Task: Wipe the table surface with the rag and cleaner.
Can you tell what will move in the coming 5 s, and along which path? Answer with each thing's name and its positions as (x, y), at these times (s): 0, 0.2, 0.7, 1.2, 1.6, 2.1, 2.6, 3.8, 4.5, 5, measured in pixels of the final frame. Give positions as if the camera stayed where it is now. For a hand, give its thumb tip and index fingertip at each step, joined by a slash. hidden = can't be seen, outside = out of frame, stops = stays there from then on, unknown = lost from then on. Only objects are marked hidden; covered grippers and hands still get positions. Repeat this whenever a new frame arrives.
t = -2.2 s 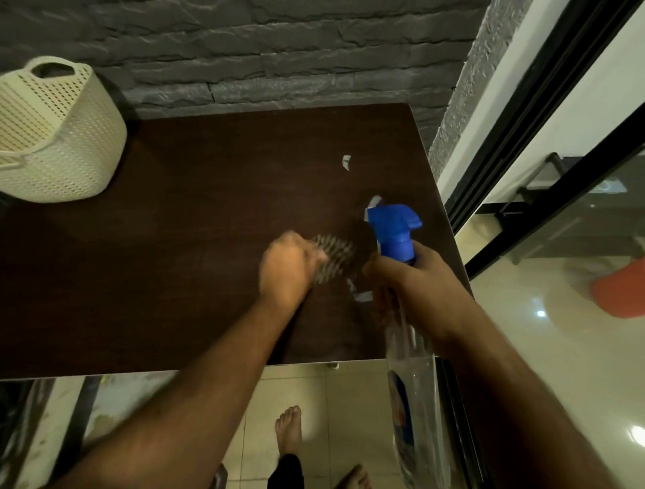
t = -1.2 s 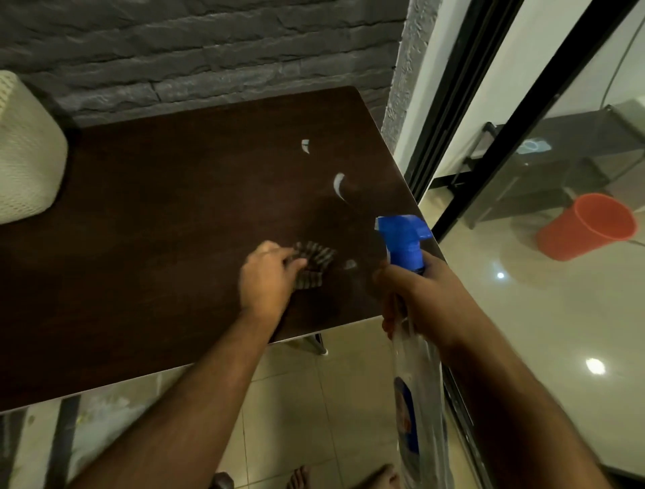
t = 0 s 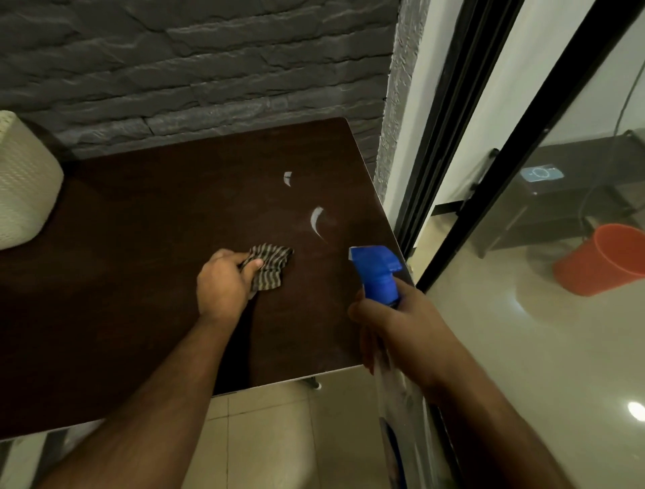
striped rag: (267, 266) (267, 254) (267, 215) (263, 148) (265, 134) (269, 135) (287, 138) (281, 145) (318, 167) (315, 160)
clear spray bottle with blue nozzle: (398, 383) (381, 358) (346, 273) (312, 170) (316, 152) (319, 183) (320, 172) (317, 167) (329, 144) (349, 143)
left hand: (256, 260)/(246, 259) (254, 246)/(245, 244) (257, 204)/(248, 203) (253, 139)/(246, 143) (257, 125)/(251, 136) (263, 129)/(257, 140) (282, 129)/(277, 134) (273, 133)/(269, 141) (304, 153)/(302, 157) (307, 146)/(306, 154)
right hand: (348, 308)/(353, 299) (332, 287)/(335, 280) (300, 216)/(303, 210) (285, 138)/(289, 138) (289, 123)/(298, 132) (291, 158)/(296, 156) (297, 143)/(302, 147) (293, 133)/(301, 139) (312, 108)/(317, 110) (330, 114)/(336, 116)

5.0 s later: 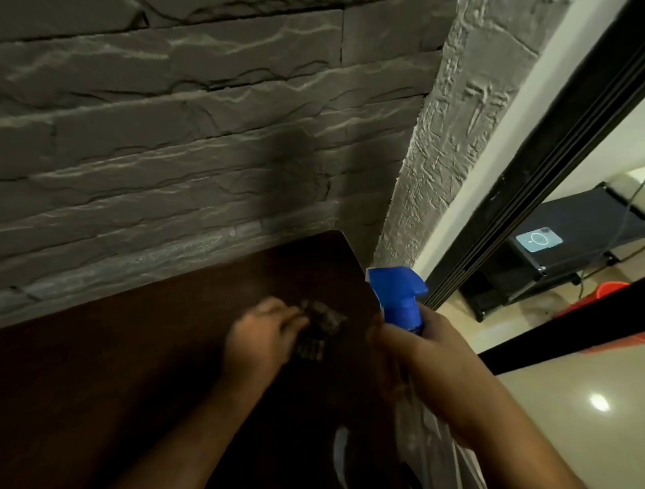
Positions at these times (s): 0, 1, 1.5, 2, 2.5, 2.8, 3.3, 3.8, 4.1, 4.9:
striped rag: (316, 329) (314, 284) (262, 315) (233, 357) (246, 433) (372, 484) (373, 443) (402, 394) (383, 293) outside
clear spray bottle with blue nozzle: (423, 418) (453, 406) (421, 424) outside outside outside outside outside outside outside
left hand: (303, 313)/(300, 314) (304, 273)/(298, 269) (254, 301)/(246, 301) (223, 349)/(215, 350) (232, 415)/(222, 413) (356, 479)/(346, 468) (350, 420)/(337, 405) (398, 377)/(390, 359) (383, 294)/(372, 292) outside
right hand: (369, 340)/(372, 327) (401, 337)/(404, 325) (361, 347)/(366, 331) (373, 397)/(377, 372) outside/(408, 483) outside outside/(469, 460) (441, 397)/(441, 380) (439, 396)/(441, 378) outside

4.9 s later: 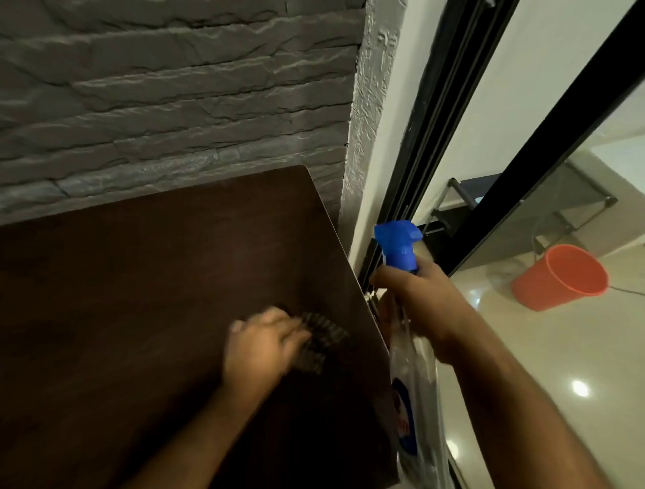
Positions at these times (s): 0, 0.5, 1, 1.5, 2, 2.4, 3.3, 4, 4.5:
striped rag: (319, 341) (305, 381) (310, 454) (351, 317) (360, 352) (429, 431) outside outside hidden
clear spray bottle with blue nozzle: (413, 363) (442, 454) (366, 471) outside outside outside outside hidden hidden
left hand: (301, 320)/(294, 316) (293, 375)/(288, 366) (278, 450)/(275, 433) (337, 307)/(327, 303) (358, 342)/(345, 334) (422, 427)/(409, 409) outside outside unknown
right hand: (370, 284)/(380, 278) (387, 364)/(393, 352) (319, 370)/(329, 355) (352, 386)/(361, 378) (449, 418)/(453, 410) (481, 436)/(484, 423) (285, 472)/(297, 437) unknown

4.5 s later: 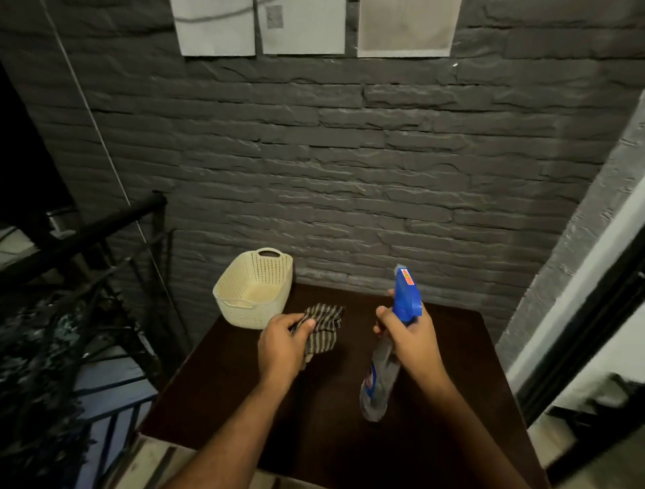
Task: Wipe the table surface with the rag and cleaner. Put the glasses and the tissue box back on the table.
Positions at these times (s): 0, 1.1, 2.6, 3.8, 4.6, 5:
striped rag: (321, 329) (247, 261) (258, 329) (257, 309) hidden hidden
clear spray bottle with blue nozzle: (388, 348) (268, 228) (265, 260) stops
left hand: (310, 318)/(302, 313) (235, 253)/(233, 252) (257, 304)/(260, 304) (254, 284)/(259, 285) (162, 402)/(159, 390) outside
right hand: (377, 309)/(385, 291) (257, 199)/(266, 203) (259, 253)/(263, 243) (270, 269)/(277, 251) (183, 388)/(182, 367) outside

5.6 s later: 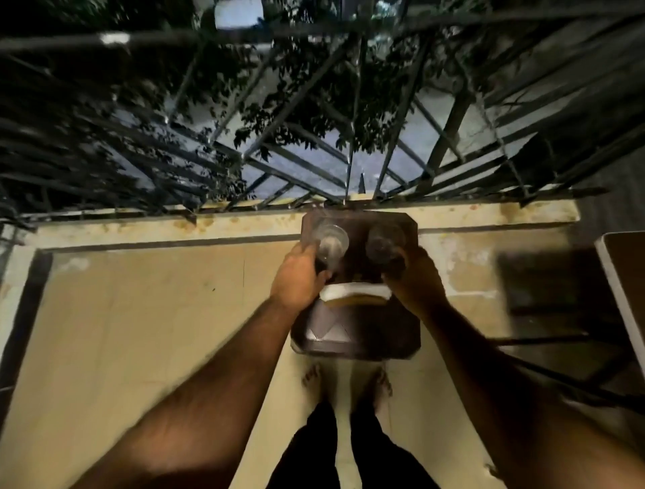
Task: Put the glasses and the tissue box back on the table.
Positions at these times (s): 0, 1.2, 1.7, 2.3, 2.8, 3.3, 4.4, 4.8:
clear drinking glass: (330, 245) (385, 221) (640, 295) outside outside outside outside outside
clear drinking glass: (385, 246) (469, 246) outside outside outside outside outside outside
left hand: (328, 276)/(317, 248) (396, 259)/(386, 190) outside outside outside outside outside outside
right hand: (381, 275)/(388, 249) (440, 265)/(481, 216) outside outside outside outside outside outside

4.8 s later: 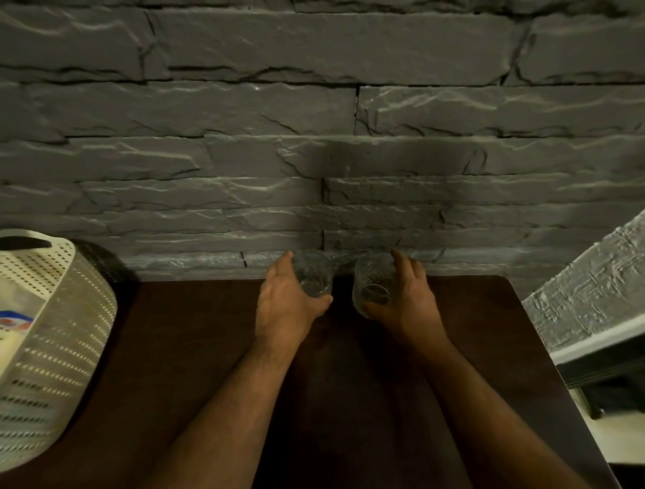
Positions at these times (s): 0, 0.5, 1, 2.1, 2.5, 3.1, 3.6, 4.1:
clear drinking glass: (312, 275) (306, 289) stops
wooden tissue holder with white tissues: hidden hidden hidden hidden hidden hidden outside (436, 423)
left hand: (333, 296)/(285, 248) (303, 332)/(239, 272) outside unknown
right hand: (362, 303)/(394, 246) (341, 325)/(377, 273) outside unknown

